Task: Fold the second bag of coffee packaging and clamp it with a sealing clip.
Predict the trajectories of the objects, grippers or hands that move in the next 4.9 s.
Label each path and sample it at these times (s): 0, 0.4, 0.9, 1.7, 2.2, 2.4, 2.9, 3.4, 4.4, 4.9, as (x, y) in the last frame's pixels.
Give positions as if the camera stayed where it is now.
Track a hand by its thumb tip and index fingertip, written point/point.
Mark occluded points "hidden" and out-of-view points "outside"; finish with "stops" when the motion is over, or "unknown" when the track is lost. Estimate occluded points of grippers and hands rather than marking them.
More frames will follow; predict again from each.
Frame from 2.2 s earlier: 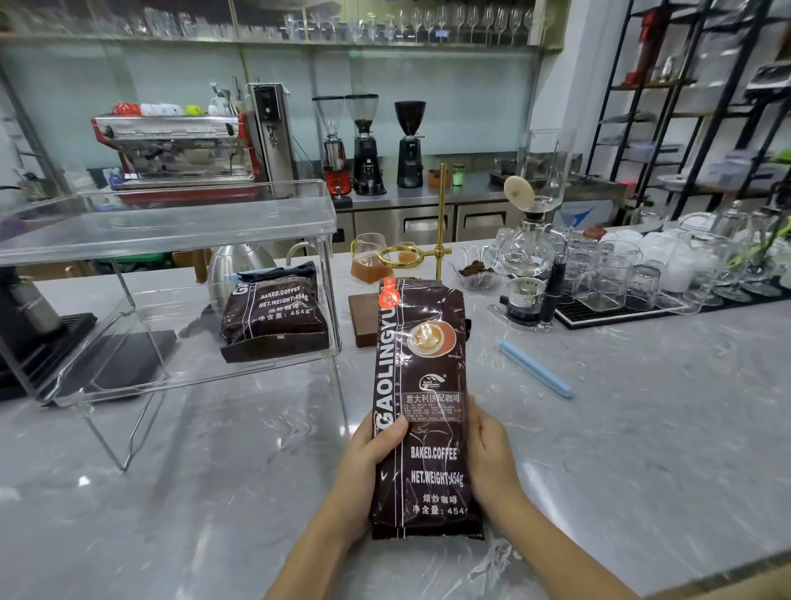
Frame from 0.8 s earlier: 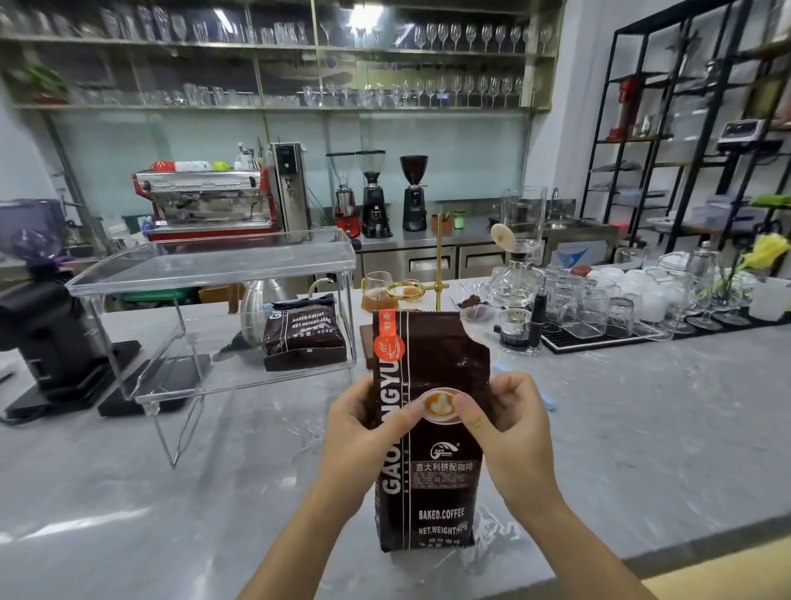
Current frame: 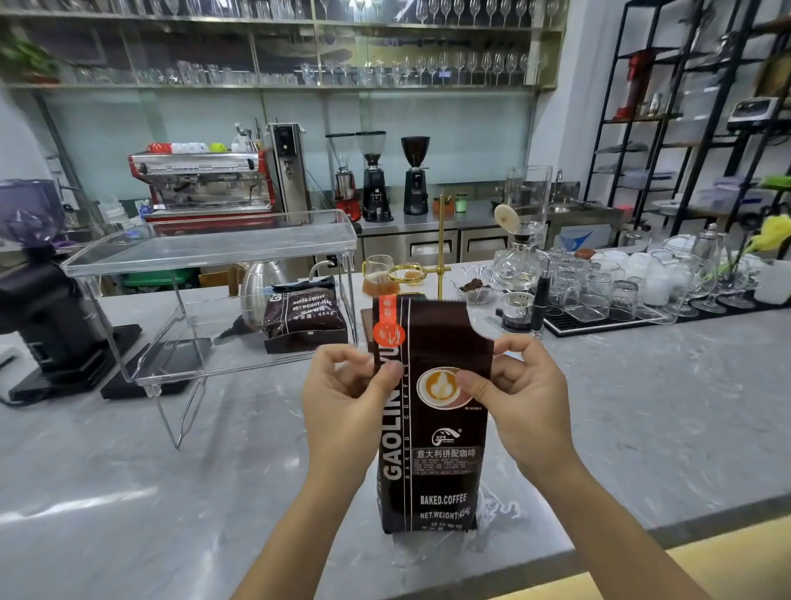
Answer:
dark brown coffee bag: (431, 417) (436, 425) (437, 419) (434, 411) (434, 422) (434, 428) (433, 433) (440, 438) (441, 443) (439, 444)
left hand: (394, 367)/(375, 363) (415, 369)/(418, 352) (397, 358)/(417, 340) (399, 362)/(417, 342) (393, 365)/(415, 356) (389, 377)/(417, 365) (398, 364)/(415, 369) (421, 381)/(410, 361) (403, 358)/(434, 378) (395, 357)/(433, 382)
right hand: (458, 375)/(483, 350) (462, 370)/(448, 355) (465, 349)/(451, 341) (462, 357)/(450, 348) (467, 361)/(452, 347) (478, 365)/(454, 359) (460, 371)/(452, 364) (436, 377)/(439, 368) (475, 353)/(442, 374) (477, 353)/(441, 372)

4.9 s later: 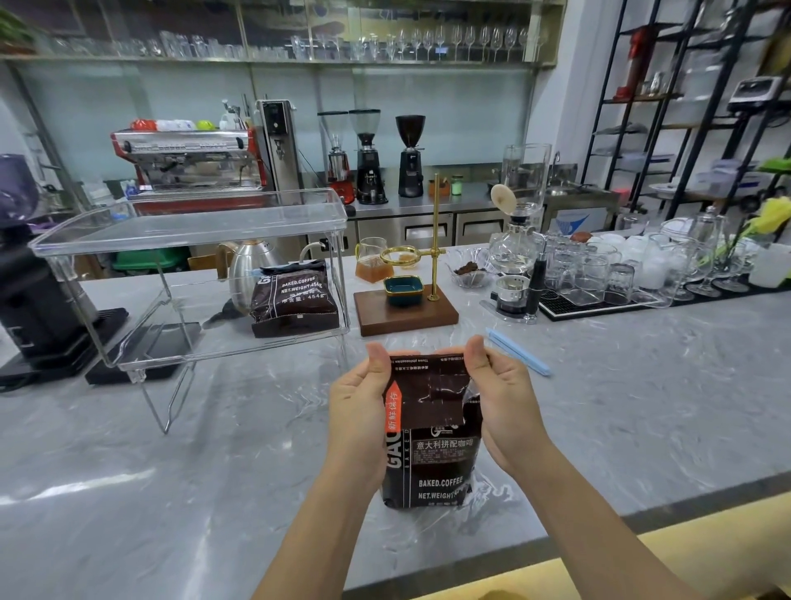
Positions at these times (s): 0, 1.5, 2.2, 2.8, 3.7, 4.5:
light blue sealing clip: (518, 353) (518, 353) (518, 353) (520, 350) (540, 339) (524, 337)
left hand: (387, 341)/(426, 366) (395, 361)/(406, 398) (445, 384)/(442, 374) (442, 390)/(441, 382) stops
right hand: (472, 336)/(434, 356) (470, 349)/(464, 391) (484, 349)/(453, 373) (532, 364)/(534, 369) (552, 355)/(546, 358) (561, 365)/(542, 347)

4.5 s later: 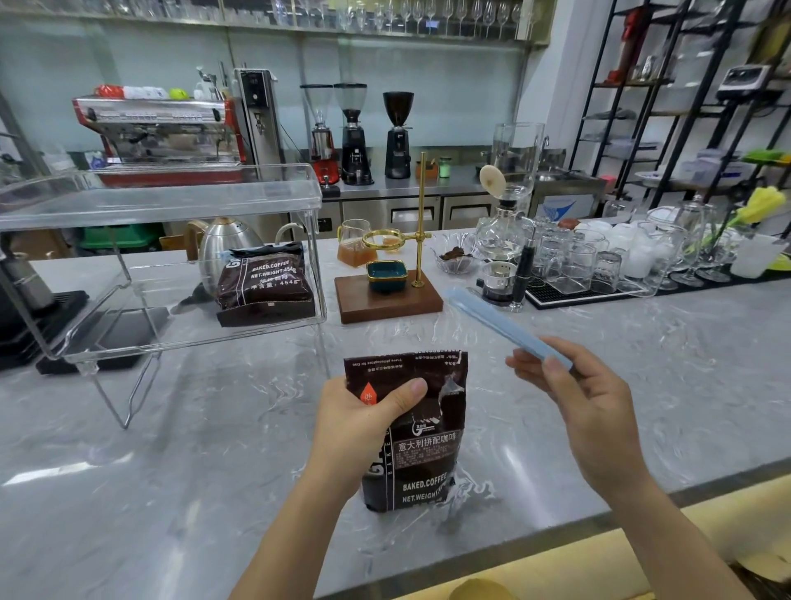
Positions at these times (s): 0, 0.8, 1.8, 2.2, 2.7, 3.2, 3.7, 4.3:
dark brown coffee bag: (410, 430) (412, 439) (411, 444) (411, 445) (413, 445) (413, 445) (412, 445) (405, 447)
light blue sealing clip: (510, 329) (430, 363) (400, 374) (398, 381) stops
left hand: (423, 387)/(420, 382) (427, 398)/(423, 376) (427, 400)/(417, 374) (428, 401)/(424, 376) (425, 399)/(422, 381) (423, 398)/(421, 382) (424, 400)/(419, 380) (346, 374)/(365, 364)
right hand: (549, 360)/(529, 340) (486, 394)/(466, 359) (431, 388)/(417, 358) (418, 396)/(409, 359) (419, 391)/(407, 368) (408, 389)/(399, 367) (411, 389)/(402, 373) (415, 387)/(408, 372)

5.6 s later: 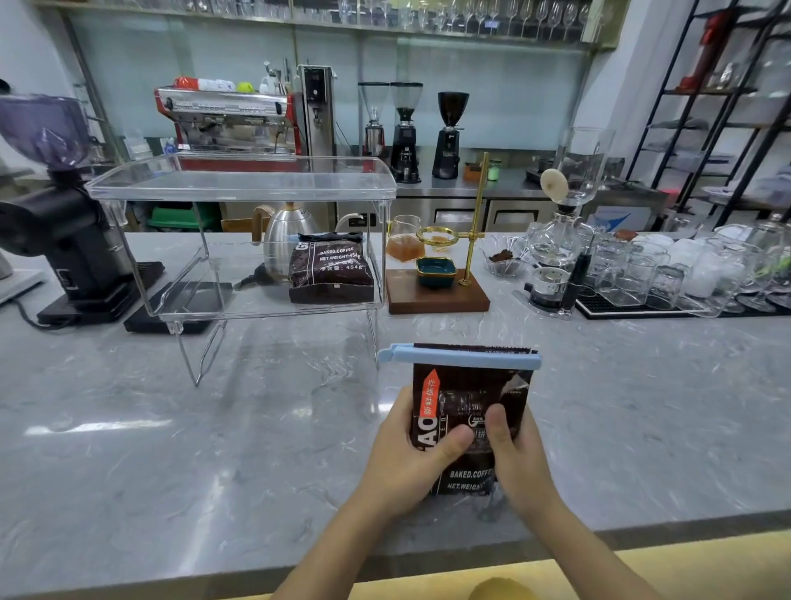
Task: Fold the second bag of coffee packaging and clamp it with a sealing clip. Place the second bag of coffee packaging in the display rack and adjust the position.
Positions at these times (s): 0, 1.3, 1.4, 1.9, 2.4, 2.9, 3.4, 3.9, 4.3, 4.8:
dark brown coffee bag: (467, 419) (445, 421) (442, 423) (425, 434) (371, 420) (287, 386) (230, 331) (198, 289) (218, 261) (234, 269)
light blue sealing clip: (460, 358) (436, 335) (434, 335) (412, 340) (353, 317) (263, 273) (216, 231) (188, 221) (212, 217) hidden
left hand: (473, 426)/(452, 385) (449, 410)/(437, 400) (447, 411)/(437, 401) (423, 415)/(417, 416) (364, 391)/(365, 407) (277, 367)/(268, 366) (246, 414)/(181, 323) (199, 333)/(170, 288) (197, 291)/(200, 267) (185, 288)/(209, 243)
right hand: (492, 401)/(475, 378) (444, 409)/(449, 393) (432, 430)/(447, 401) (417, 439)/(431, 413) (366, 412)/(377, 392) (290, 365)/(291, 358) (234, 298)/(245, 313) (194, 353)/(205, 293) (226, 285)/(249, 285) (243, 282)/(278, 270)

